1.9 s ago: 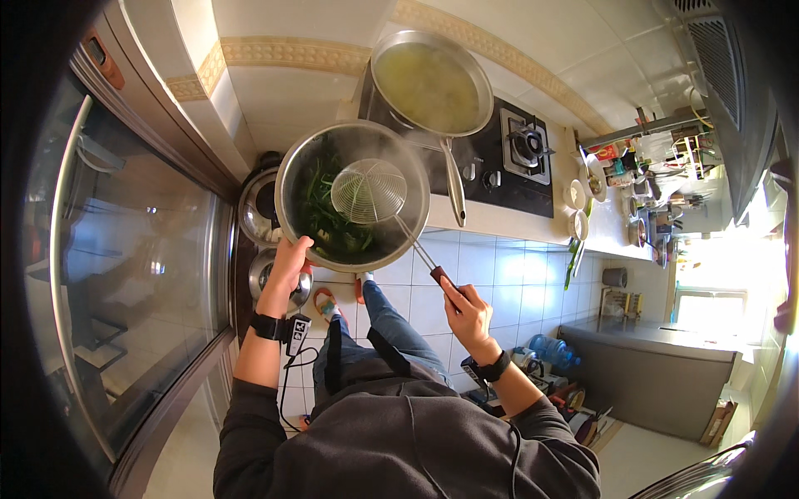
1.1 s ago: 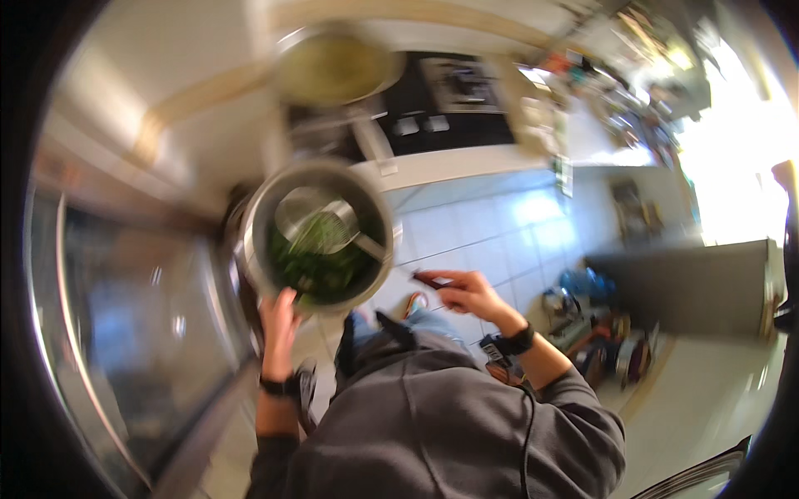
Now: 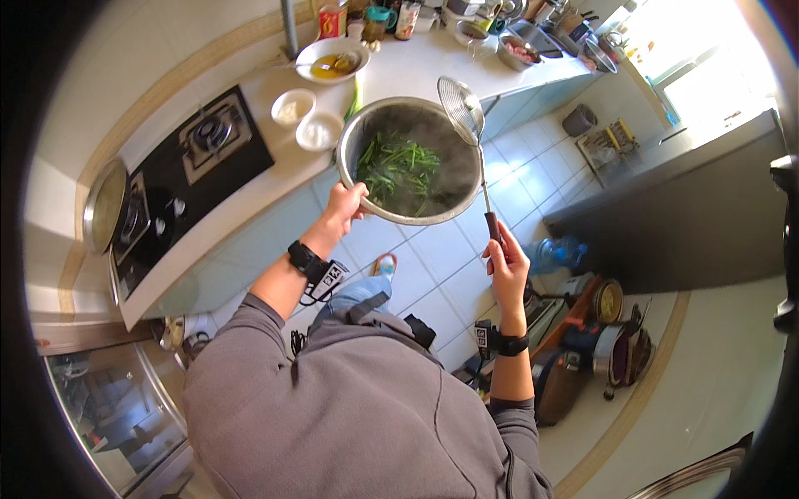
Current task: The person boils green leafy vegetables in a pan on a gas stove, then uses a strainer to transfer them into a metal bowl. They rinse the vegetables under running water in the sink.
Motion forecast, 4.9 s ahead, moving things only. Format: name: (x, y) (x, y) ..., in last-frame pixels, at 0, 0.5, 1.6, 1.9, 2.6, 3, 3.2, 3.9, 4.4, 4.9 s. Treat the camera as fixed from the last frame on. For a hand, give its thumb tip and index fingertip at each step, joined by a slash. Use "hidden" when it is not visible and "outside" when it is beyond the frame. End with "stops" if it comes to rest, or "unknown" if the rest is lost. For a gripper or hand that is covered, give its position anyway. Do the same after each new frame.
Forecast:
large metal bowl of greens: (409, 161) (436, 85) (437, 69) (437, 69) (437, 69) (437, 69) (437, 69) (444, 90) (561, 123) (599, 87)
wire skimmer strainer with brown handle: (472, 135) (471, 71) (462, 58) (467, 51) (434, 36) (452, 44) (430, 40) (416, 46) (562, 75) (600, 64)
left hand: (366, 186)/(364, 189) (413, 109)/(410, 112) (429, 67)/(427, 68) (419, 74)/(419, 70) (450, 78)/(448, 78) (456, 83)/(458, 88) (439, 80)/(442, 82) (414, 85)/(409, 84) (536, 90)/(536, 86) (592, 86)/(589, 81)
right hand: (491, 244)/(496, 224) (505, 139)/(504, 118) (505, 110)/(503, 95) (512, 93)/(501, 89) (487, 92)/(480, 97) (448, 59)/(443, 68) (454, 83)/(452, 80) (478, 109)/(480, 112) (581, 155)/(584, 155) (614, 115)/(616, 116)

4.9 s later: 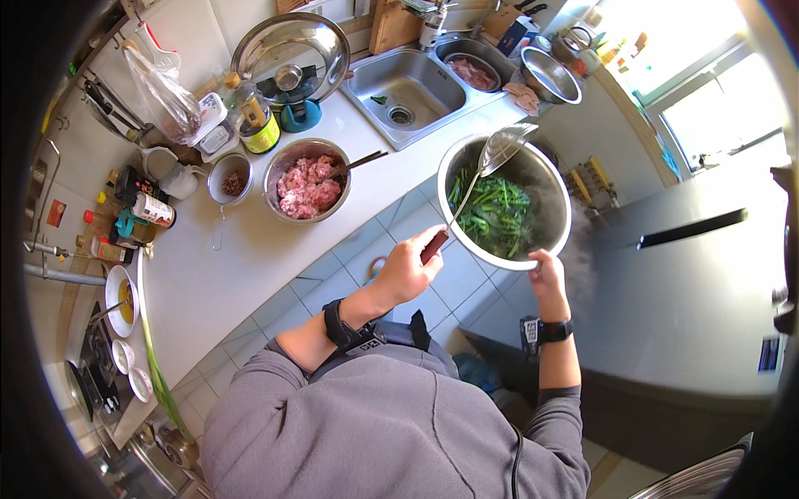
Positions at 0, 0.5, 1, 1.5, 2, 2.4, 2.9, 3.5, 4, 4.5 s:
large metal bowl of greens: (503, 201) (456, 93) (406, 94) (402, 107) stops
wire skimmer strainer with brown handle: (488, 167) (439, 76) (398, 102) (399, 111) (405, 98) (407, 103) (413, 98) (408, 106) (415, 101) (419, 101)
curved chrome faucet spout: (427, 10) (427, 10) (427, 10) (427, 10) (427, 10) (427, 10) outside outside stops
left hand: (438, 257)/(443, 231) (437, 141)/(431, 129) (440, 147)/(423, 141) (453, 152)/(432, 146) (441, 133)/(424, 132) (445, 139)/(428, 137) (445, 135)/(427, 131) (434, 142)/(418, 134) (439, 135)/(424, 126) (440, 135)/(425, 126)
right hand: (533, 252)/(537, 257) (494, 122)/(499, 122) (433, 102)/(437, 100) (426, 119)/(427, 120) (439, 61)/(442, 45) (447, 67)/(441, 49) (420, 33)/(425, 34) (425, 40)/(422, 29) (441, 65)/(438, 51) (448, 80)/(443, 74)

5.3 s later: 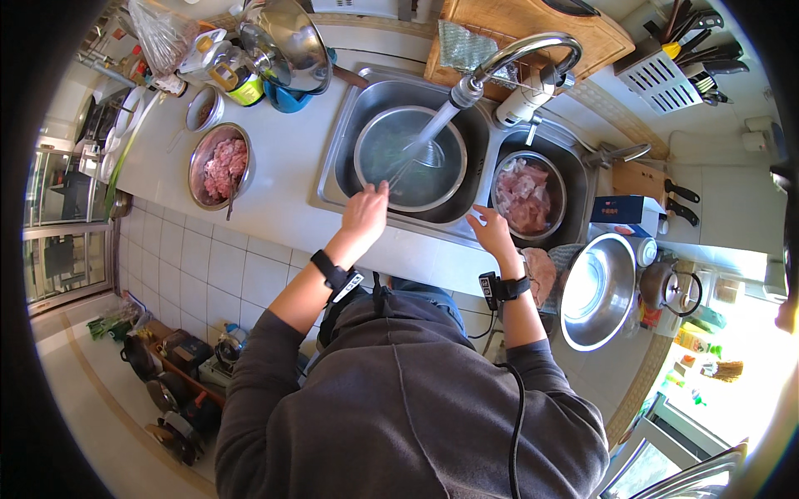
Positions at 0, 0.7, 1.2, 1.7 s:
wire skimmer strainer with brown handle: (416, 160) (384, 168) (363, 171) (373, 167)
left hand: (378, 202)/(382, 183) (343, 232)/(346, 207) (322, 253)/(333, 238) (332, 256)/(344, 237)
right hand: (468, 216)/(475, 205) (470, 233)/(476, 221) (422, 191)/(424, 185) (415, 156)/(407, 162)

